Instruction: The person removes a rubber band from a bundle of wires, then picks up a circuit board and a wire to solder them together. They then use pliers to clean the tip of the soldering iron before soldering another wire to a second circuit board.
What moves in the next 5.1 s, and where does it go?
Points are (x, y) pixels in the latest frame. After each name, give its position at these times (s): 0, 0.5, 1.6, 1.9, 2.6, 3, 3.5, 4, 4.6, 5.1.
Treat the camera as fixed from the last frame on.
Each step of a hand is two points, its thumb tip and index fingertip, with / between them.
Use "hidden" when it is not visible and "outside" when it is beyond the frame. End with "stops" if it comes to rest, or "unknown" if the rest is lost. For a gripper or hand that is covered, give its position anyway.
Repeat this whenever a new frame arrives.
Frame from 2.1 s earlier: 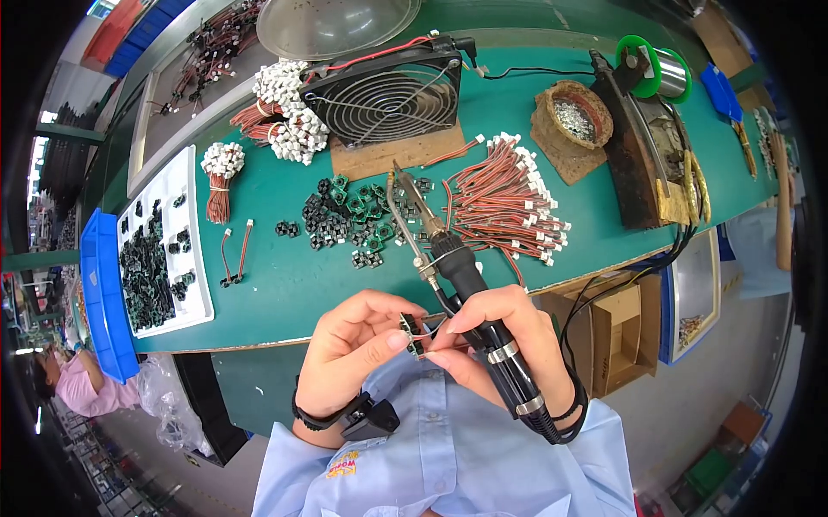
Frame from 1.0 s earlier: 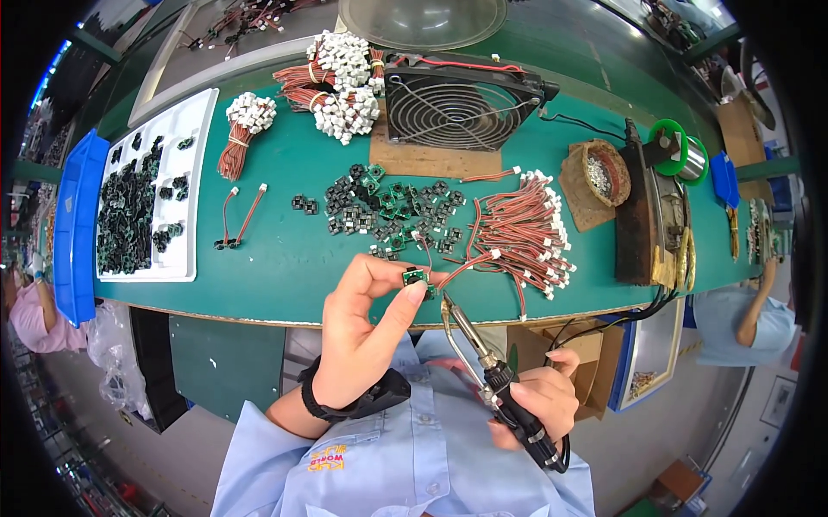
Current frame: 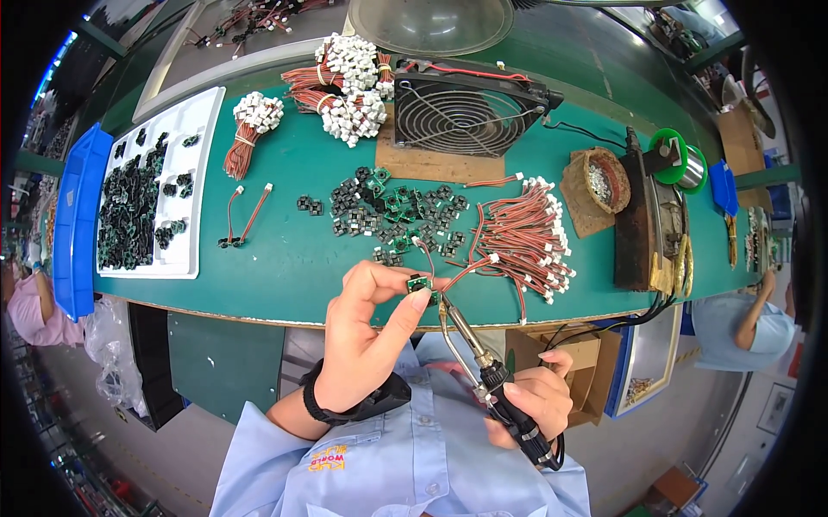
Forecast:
black soldering iron: (494, 380) (493, 384) (603, 294) (607, 290) (630, 223) (609, 176) (608, 187) stops
small green circuit board with wires: (420, 286) (418, 287) (419, 303) (329, 262) (231, 240) (231, 240) (231, 240) (231, 240) (231, 240) hidden
metal soldering iron sleeve: (462, 324) (460, 327) (616, 228) (607, 236) (628, 170) (604, 132) stops
left hand: (416, 297)/(405, 294) (416, 298)/(404, 295) (413, 298)/(410, 303) (320, 270)/(323, 258) (253, 270)/(253, 253) (324, 290)/(326, 284) (117, 292)/(118, 279) unknown
right hand: (482, 420)/(505, 384) (480, 414)/(499, 391) (581, 296)/(611, 276) (589, 300)/(620, 282) (647, 270)/(624, 228) (631, 200)/(599, 169) (678, 391)/(677, 380) (775, 282)/(777, 268) (671, 178)/(663, 177) (663, 182)/(660, 181)

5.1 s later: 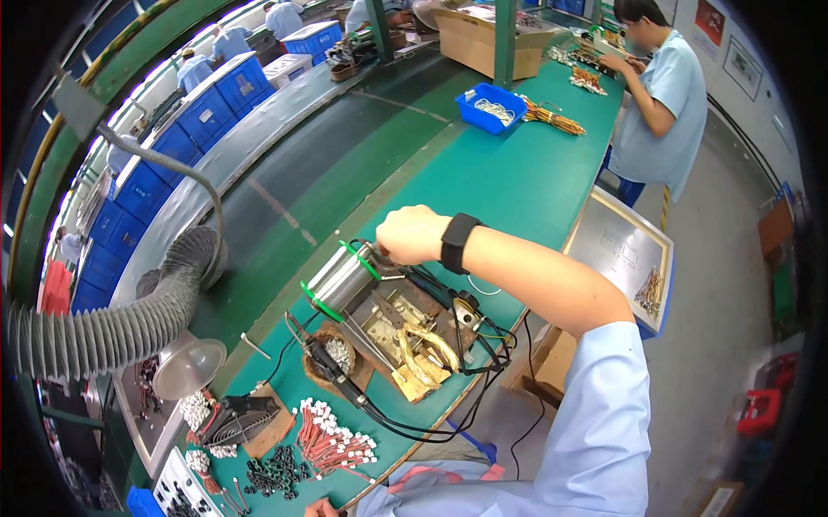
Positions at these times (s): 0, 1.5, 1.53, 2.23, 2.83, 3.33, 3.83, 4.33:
metal soldering tip: hidden hidden hidden (394, 254) (425, 312) (436, 325) hidden hidden
left hand: (335, 503)/(333, 503) (318, 495)/(319, 493) (319, 495)/(320, 493) (328, 494)/(328, 499) (334, 496)/(332, 499) (333, 495)/(328, 496) (332, 496)/(328, 498) (328, 496)/(328, 503)
right hand: (395, 254)/(398, 250) (390, 263)/(390, 250) (391, 262)/(391, 249) (408, 258)/(405, 256) (439, 307)/(423, 299) (448, 317)/(429, 312) (439, 259)/(441, 249) (395, 255)/(395, 255)

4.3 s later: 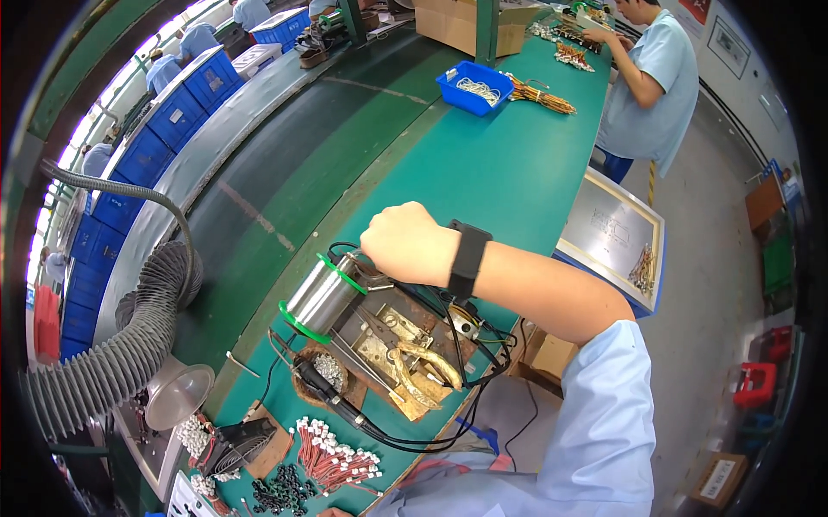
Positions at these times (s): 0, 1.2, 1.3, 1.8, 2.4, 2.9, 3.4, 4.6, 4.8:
black soldering iron: (312, 379) (312, 379) (312, 379) (312, 379) (312, 379) (312, 379) (312, 379) (367, 427) (348, 477)
metal soldering tip: hidden hidden hidden (367, 246) (387, 244) (467, 395) (404, 502) (322, 509) (322, 509)
metal soldering iron sleeve: (282, 346) (282, 346) (282, 346) (282, 346) (282, 346) (282, 346) (282, 346) (330, 392) (306, 438)
left hand: (337, 507)/(337, 513) (336, 504)/(340, 513) (334, 505)/(339, 513) (334, 505)/(338, 513) (337, 506)/(344, 516) (336, 505)/(337, 508) outside outside/(362, 504) (340, 488)/(350, 465)
right hand: (381, 258)/(380, 258) (375, 259)/(380, 251) (375, 260)/(379, 252) (377, 252)/(377, 246) (393, 253)/(394, 256) (480, 392)/(482, 375) (424, 503)/(409, 506) (409, 460)/(391, 437) (403, 506)/(379, 490)

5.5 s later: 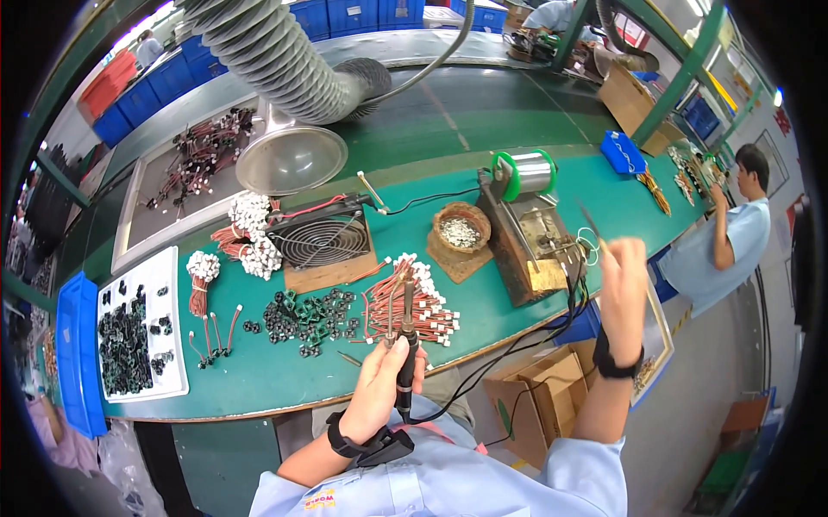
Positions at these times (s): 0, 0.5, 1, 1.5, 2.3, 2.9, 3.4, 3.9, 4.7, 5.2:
black soldering iron: (408, 346) (433, 354) (434, 360) (437, 353) (453, 351) (447, 352) (448, 340) (454, 341) (441, 330) (446, 343)
yellow-handled pliers: (602, 243) (520, 352) (501, 351) (496, 348) (510, 336) (509, 334) (514, 324) (506, 330) (505, 320) (511, 317)
metal soldering iron sleeve: (409, 300) (456, 318) (463, 322) (459, 317) (474, 304) (479, 306) (463, 284) (479, 287) (460, 280) (472, 289)
left hand: (403, 342)/(420, 352) (446, 359)/(437, 348) (450, 361)/(439, 346) (447, 356)/(444, 350) (450, 356)/(448, 340) (449, 356)/(446, 334) (448, 347)/(450, 335) (444, 342)/(455, 339) (439, 335)/(439, 325) (442, 344)/(448, 335)
right hand: (602, 254)/(606, 256) (515, 369)/(535, 370) (498, 367)/(520, 369) (495, 363)/(518, 366) (512, 348)/(531, 356) (510, 347)/(532, 356) (512, 337)/(529, 350) (505, 332)/(520, 348) (502, 332)/(521, 346) (506, 324)/(522, 340)

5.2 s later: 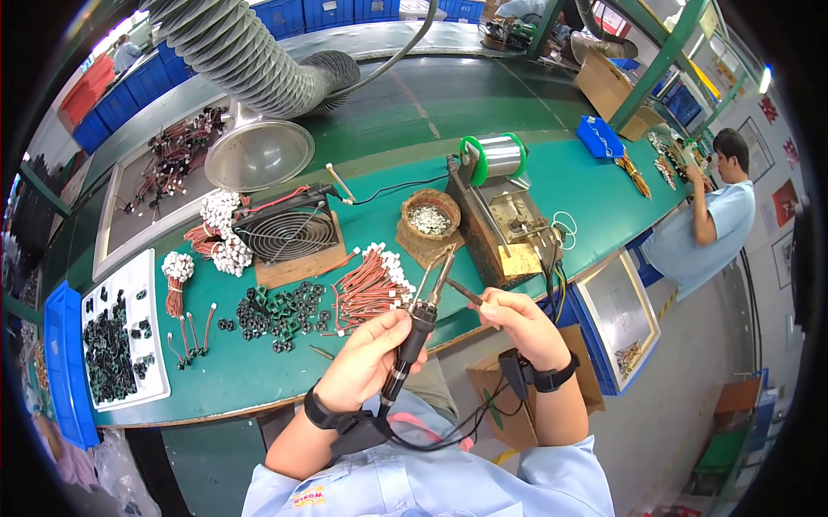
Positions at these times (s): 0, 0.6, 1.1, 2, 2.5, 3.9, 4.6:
black soldering iron: (417, 332) (415, 330) (416, 320) (414, 332) (416, 331) (384, 335) (396, 341)
yellow-handled pliers: (484, 304) (474, 310) (475, 308) (472, 304) (473, 309) (474, 256) (524, 253)
metal soldering iron sleeve: (441, 277) (436, 276) (438, 275) (436, 276) (439, 280) (431, 229) (494, 209)
left hand: (412, 334)/(418, 324) (408, 328)/(414, 320) (411, 328)/(410, 316) (410, 335)/(418, 328) (408, 328)/(411, 322) (378, 331)/(383, 326) (394, 337)/(397, 332)
right hand: (479, 311)/(497, 327) (473, 320)/(495, 332) (474, 322)/(496, 333) (471, 317)/(491, 329) (473, 324)/(491, 333) (475, 271)/(491, 276) (518, 267)/(534, 287)

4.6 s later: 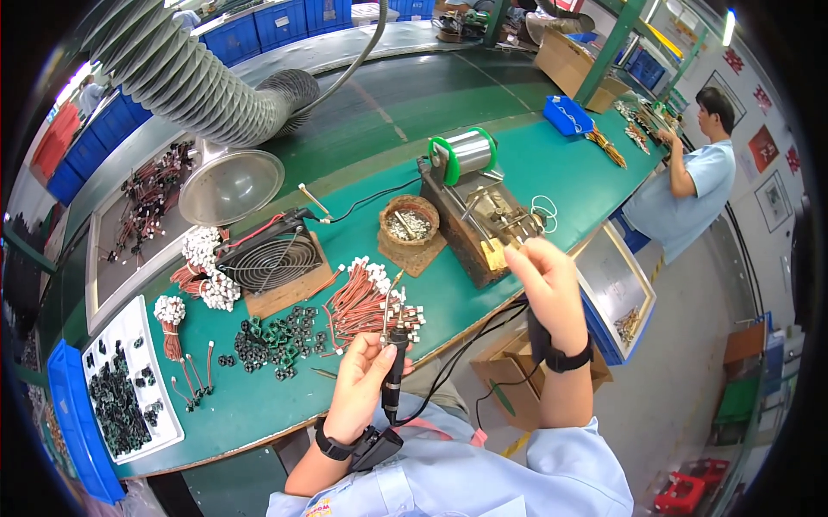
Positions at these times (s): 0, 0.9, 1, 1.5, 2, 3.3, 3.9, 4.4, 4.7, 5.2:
black soldering iron: (395, 352) (338, 358) (314, 364) (269, 399) (332, 380) (368, 375) (368, 371) (366, 379) (372, 374) (375, 378)
yellow-handled pliers: (507, 246) (481, 260) (441, 314) (358, 370) (382, 328) (430, 303) (448, 307) (438, 301) (443, 311) (446, 324)
metal soldering tip: (323, 374) (324, 372) (324, 371) (324, 370) (335, 298) (364, 296) (370, 294) (367, 297) (381, 302) (389, 306)
metal soldering iron sleeve: (471, 207) (436, 254) (393, 315) (325, 373) (336, 305) (361, 311) (367, 308) (364, 314) (376, 318) (382, 331)
left hand: (392, 348)/(394, 342) (329, 361)/(332, 351) (305, 370)/(309, 361) (257, 404)/(262, 396) (317, 382)/(324, 370) (366, 379)/(361, 362) (367, 375)/(359, 362) (354, 376)/(365, 362) (365, 377)/(369, 362) (368, 381)/(369, 366)
right hand: (502, 261)/(521, 278) (484, 281)/(503, 282) (445, 332)/(466, 328) (366, 385)/(374, 379) (382, 352)/(401, 356) (439, 323)/(460, 324) (454, 326)/(485, 327) (449, 318)/(477, 322) (448, 330)/(480, 329) (450, 344)/(485, 336)

